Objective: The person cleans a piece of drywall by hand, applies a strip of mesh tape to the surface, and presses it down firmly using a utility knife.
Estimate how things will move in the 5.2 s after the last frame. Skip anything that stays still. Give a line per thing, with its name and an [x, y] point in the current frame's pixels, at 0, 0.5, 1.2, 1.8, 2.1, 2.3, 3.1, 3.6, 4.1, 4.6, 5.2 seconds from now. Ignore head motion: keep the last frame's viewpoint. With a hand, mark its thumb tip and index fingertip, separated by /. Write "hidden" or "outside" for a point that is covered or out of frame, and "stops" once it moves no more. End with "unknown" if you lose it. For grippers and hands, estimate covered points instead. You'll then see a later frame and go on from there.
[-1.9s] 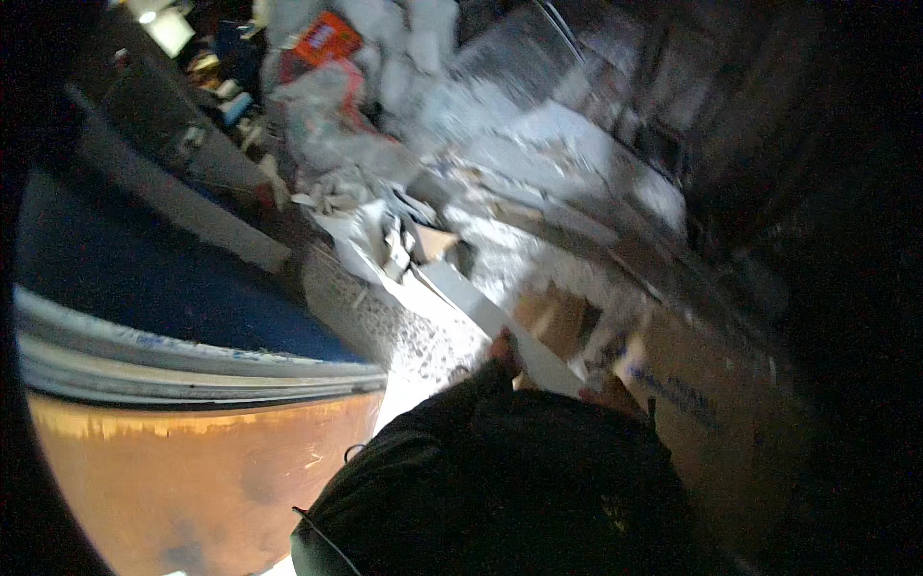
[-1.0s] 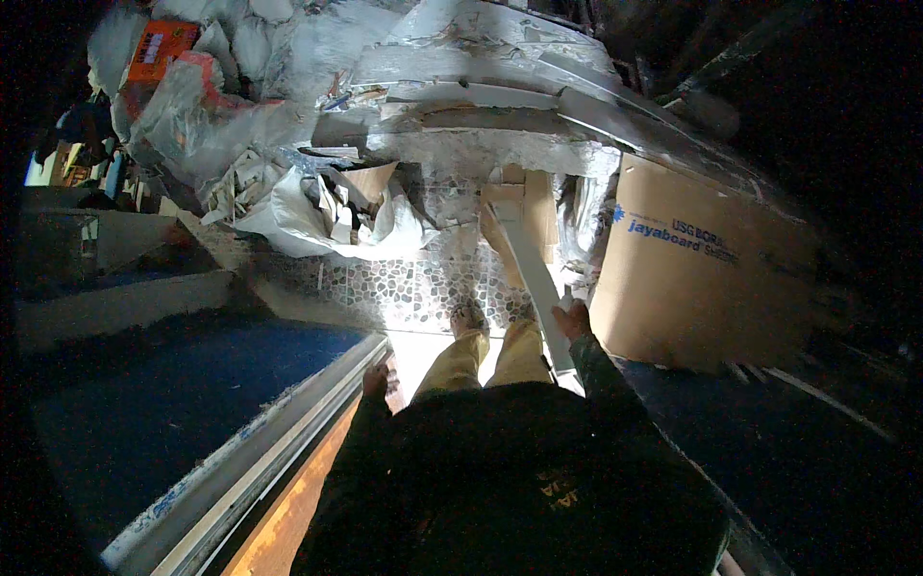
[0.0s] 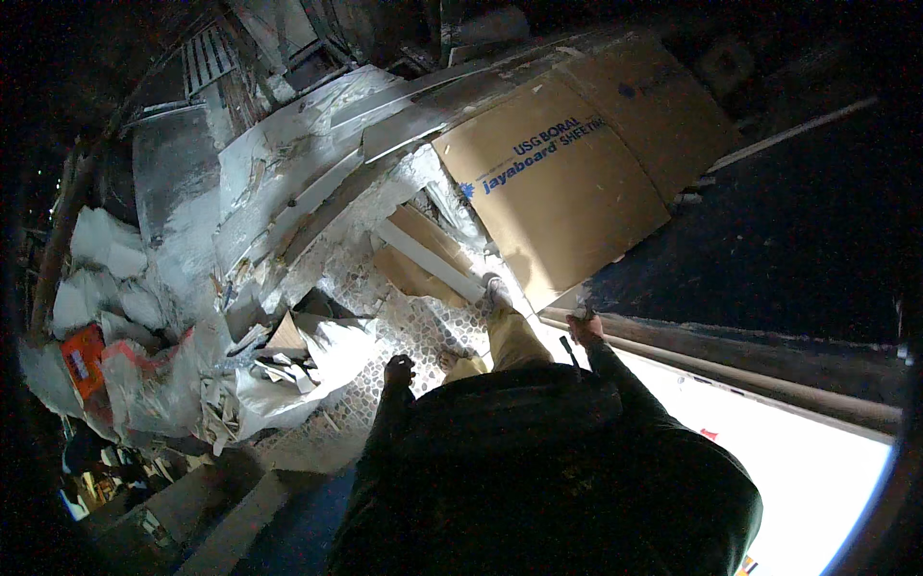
large brown printed drywall sheet: [555, 187] [555, 187] [537, 176] [541, 168] [544, 173] [535, 168] [549, 166] [549, 156] [545, 144] [549, 161] [537, 155]
utility knife: [586, 311] [560, 299] [577, 299] [571, 264] [559, 231] [538, 187] [542, 194] [534, 191] [495, 212] [472, 154] [459, 151]
left hand: [407, 360]/[406, 356] [433, 297]/[429, 294] [497, 236]/[495, 236] [475, 229]/[490, 237] [497, 235]/[494, 237] [500, 236]/[489, 236] [506, 245]/[506, 242] [490, 223]/[504, 224] [471, 221]/[489, 217] [490, 240]/[490, 234] [497, 231]/[482, 225]
right hand: [569, 314]/[571, 319] [547, 305]/[552, 308] [567, 305]/[573, 303] [560, 272]/[564, 272] [546, 237]/[550, 233] [530, 194]/[534, 191] [539, 201]/[537, 200] [526, 197]/[526, 199] [491, 220]/[491, 213] [469, 163]/[467, 157] [462, 157]/[458, 154]

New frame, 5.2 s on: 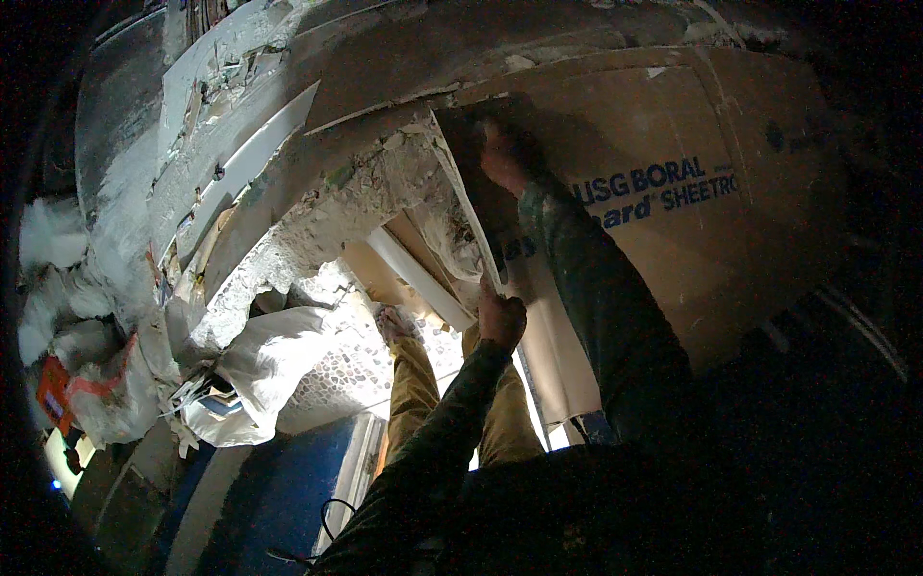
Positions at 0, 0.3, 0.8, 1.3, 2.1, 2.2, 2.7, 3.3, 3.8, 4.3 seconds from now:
large brown printed drywall sheet: [635, 223] [634, 225] [630, 235] [641, 241] [629, 245] [619, 236] [611, 235] [617, 236] [633, 254] [633, 262]
utility knife: [486, 128] [487, 125] [497, 181] [547, 289] [531, 328] [517, 317] [510, 280] [531, 354] [535, 398] [527, 360]
left hand: [513, 302]/[493, 273] [513, 300]/[494, 273] [510, 305]/[494, 282] [520, 292]/[508, 275] [482, 228]/[472, 222] [477, 212]/[466, 212] [477, 265]/[471, 257] [476, 264]/[466, 258] [488, 276]/[477, 279] [470, 258]/[467, 252]
right hand: [488, 144]/[483, 134] [483, 135]/[483, 123] [498, 199]/[501, 195] [546, 304]/[552, 299] [532, 346]/[539, 343] [518, 335]/[527, 331] [512, 287]/[522, 284] [529, 367]/[538, 361] [536, 401]/[544, 403] [523, 368]/[533, 366]

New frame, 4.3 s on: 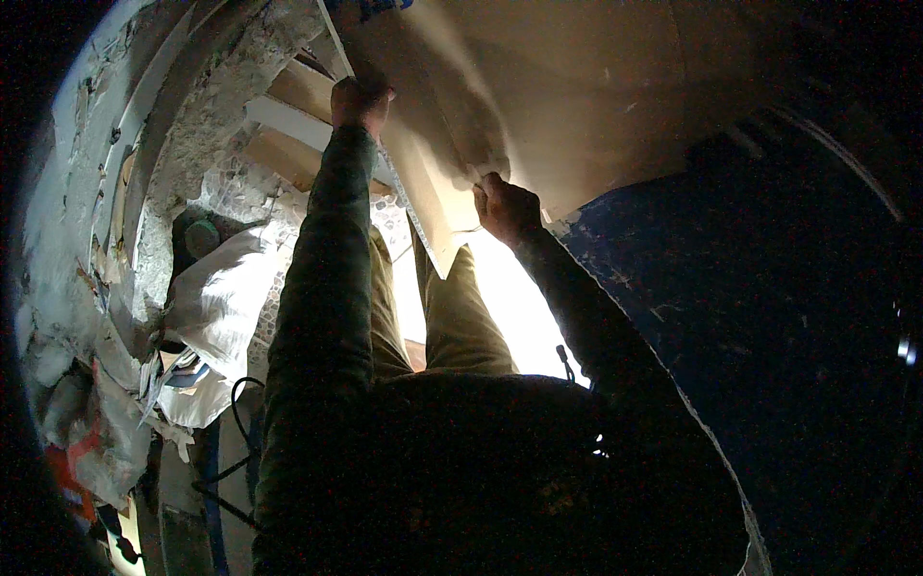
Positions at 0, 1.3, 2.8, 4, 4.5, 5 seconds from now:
large brown printed drywall sheet: [570, 58] [537, 13] [537, 13] [537, 13] [537, 19] outside
narrow folded drywall strip: hidden [287, 107] [331, 219] [337, 117] stops
utility knife: [480, 181] [499, 173] [421, 209] [430, 261] [567, 215] [596, 75]
left hand: [383, 90]/[380, 88] [281, 194]/[285, 191] [364, 286]/[365, 277] [391, 323]/[387, 320] [437, 126]/[414, 121] [432, 128]/[430, 117]
right hand: [479, 191]/[490, 187] [492, 190]/[490, 194] [418, 223]/[430, 216] [436, 254]/[434, 264] [560, 213]/[543, 222] [593, 74]/[571, 73]

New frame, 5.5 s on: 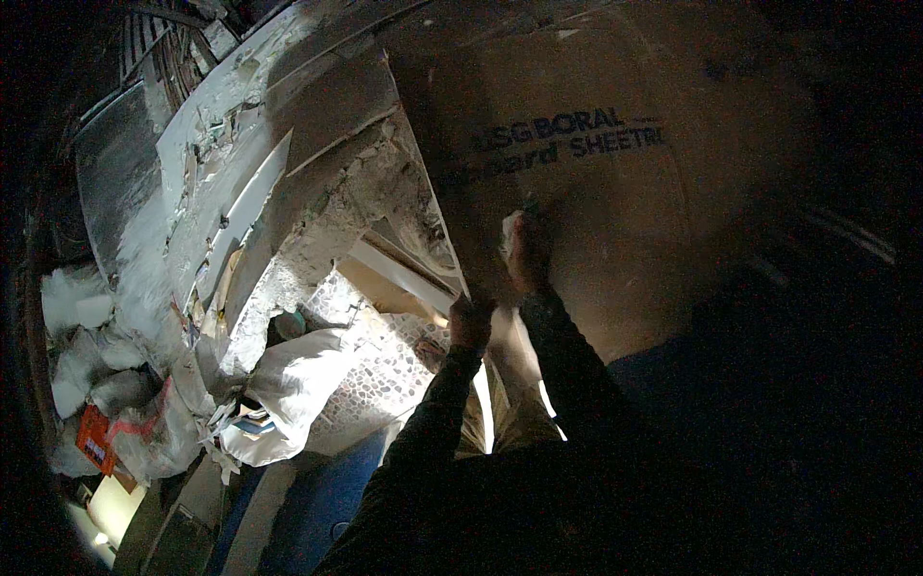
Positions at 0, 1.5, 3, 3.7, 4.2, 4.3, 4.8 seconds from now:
large brown printed drywall sheet: [555, 180] [573, 179] [588, 173] [590, 189] [600, 175] stops
wider folded drywall strip: hidden hidden hidden hidden [492, 223] [448, 222] [512, 281]
utility knife: [528, 210] [573, 219] hidden [543, 354] [561, 404] [550, 395] [596, 319]
left hand: [488, 303]/[483, 300] [513, 318]/[498, 284] [518, 308]/[507, 277] [505, 285]/[501, 262] [483, 253]/[475, 230] [435, 255]/[435, 236] [482, 347]/[490, 315]
right hand: [512, 223]/[518, 213] [564, 216]/[563, 206] [522, 194]/[528, 181] [547, 360]/[555, 360] [560, 411]/[566, 414] [547, 405]/[551, 409] [581, 341]/[572, 324]

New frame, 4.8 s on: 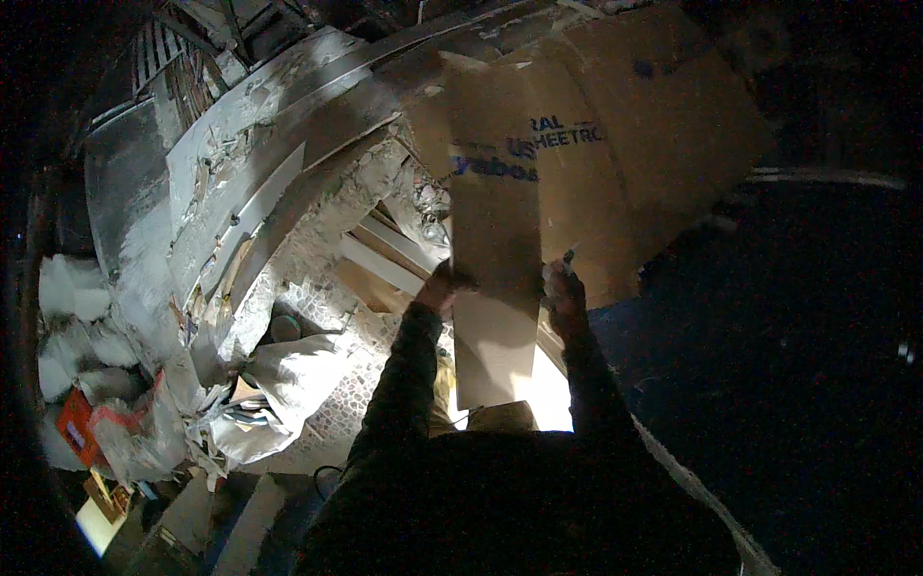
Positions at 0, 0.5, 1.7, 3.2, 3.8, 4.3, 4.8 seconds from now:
large brown printed drywall sheet: [574, 173] [574, 173] [574, 173] [528, 170] [518, 183] [526, 190] [507, 186]
wider folded drywall strip: [495, 238] [476, 242] [406, 308] [398, 281] stops
utility knife: [567, 261] [543, 258] [544, 340] [623, 185] [554, 190] [575, 195] [620, 135]
left hand: [473, 284]/[478, 263] [488, 259]/[496, 248] [397, 301]/[387, 305] [506, 262]/[504, 253] [500, 277]/[491, 272] [525, 270]/[519, 271] [495, 280]/[490, 274]
right hand: [557, 280]/[548, 269] [525, 267]/[531, 261] [533, 355]/[538, 351] [607, 188]/[604, 187] [546, 196]/[540, 199] [560, 203]/[554, 200] [602, 155]/[585, 139]

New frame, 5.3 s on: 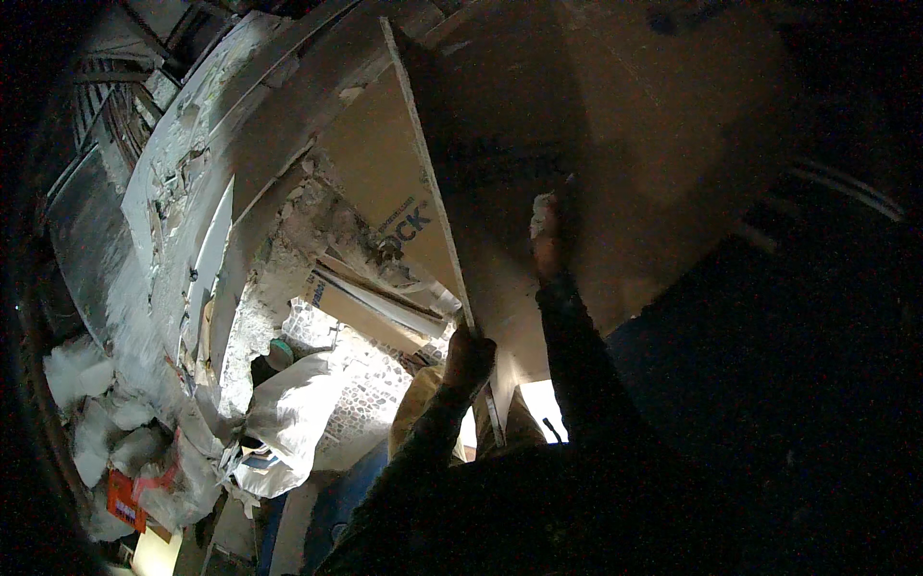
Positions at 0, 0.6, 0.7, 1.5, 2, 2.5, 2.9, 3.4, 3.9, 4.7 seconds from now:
large brown printed drywall sheet: [505, 194] [528, 172] [536, 175] [473, 200] [455, 195] [450, 202] [473, 200] [513, 219] [513, 216] [531, 213]
utility knife: [560, 193] [547, 169] [553, 175] [473, 118] [423, 73] [422, 73] [483, 188] [514, 174] [523, 281] [537, 364]
left hand: [486, 344]/[481, 325] [483, 364]/[477, 324] [489, 353]/[484, 328] [474, 334]/[466, 308] [487, 337]/[475, 306] [480, 335]/[466, 305] [487, 326]/[476, 302] [489, 297]/[482, 280] [476, 284]/[473, 279] [483, 254]/[480, 243]
right hand: [548, 201]/[539, 200] [521, 177]/[510, 169] [535, 183]/[525, 174] [468, 130]/[474, 126] [405, 77]/[410, 69] [409, 85]/[412, 74] [484, 189]/[483, 175] [515, 177]/[517, 167] [526, 294]/[530, 288] [539, 363]/[545, 362]

